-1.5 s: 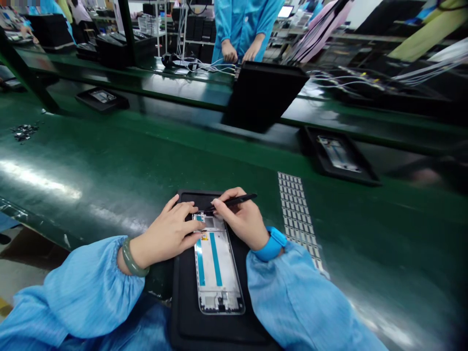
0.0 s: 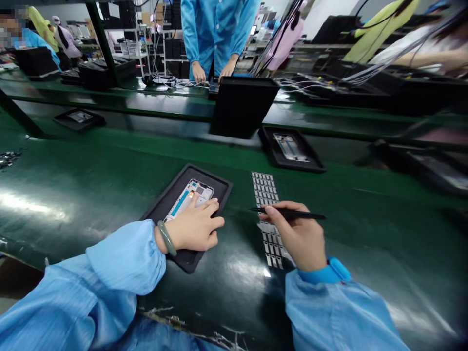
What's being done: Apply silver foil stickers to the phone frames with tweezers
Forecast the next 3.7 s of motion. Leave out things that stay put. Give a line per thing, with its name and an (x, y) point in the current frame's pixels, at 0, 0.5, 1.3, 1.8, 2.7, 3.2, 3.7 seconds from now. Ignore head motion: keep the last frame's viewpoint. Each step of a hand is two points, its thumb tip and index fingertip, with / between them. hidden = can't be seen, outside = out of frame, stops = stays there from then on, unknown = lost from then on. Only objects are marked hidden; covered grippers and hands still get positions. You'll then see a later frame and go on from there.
black tray holding a phone frame: (186, 212) (197, 193) (198, 191) (188, 169) (174, 139) (172, 136) (172, 136)
black tweezers: (290, 214) (284, 214) (280, 215) (291, 217) (303, 216) (330, 226) (329, 265)
left hand: (215, 233)/(218, 227) (206, 224)/(217, 225) (226, 201)/(222, 192) (202, 188)/(210, 181) (178, 161)/(173, 153) (178, 161)/(176, 154) (265, 276)/(274, 258)
right hand: (268, 206)/(274, 206) (265, 207)/(270, 208) (262, 209)/(266, 209) (270, 210)/(273, 210) (280, 207)/(286, 208) (304, 218)/(314, 220) (295, 250)/(308, 259)

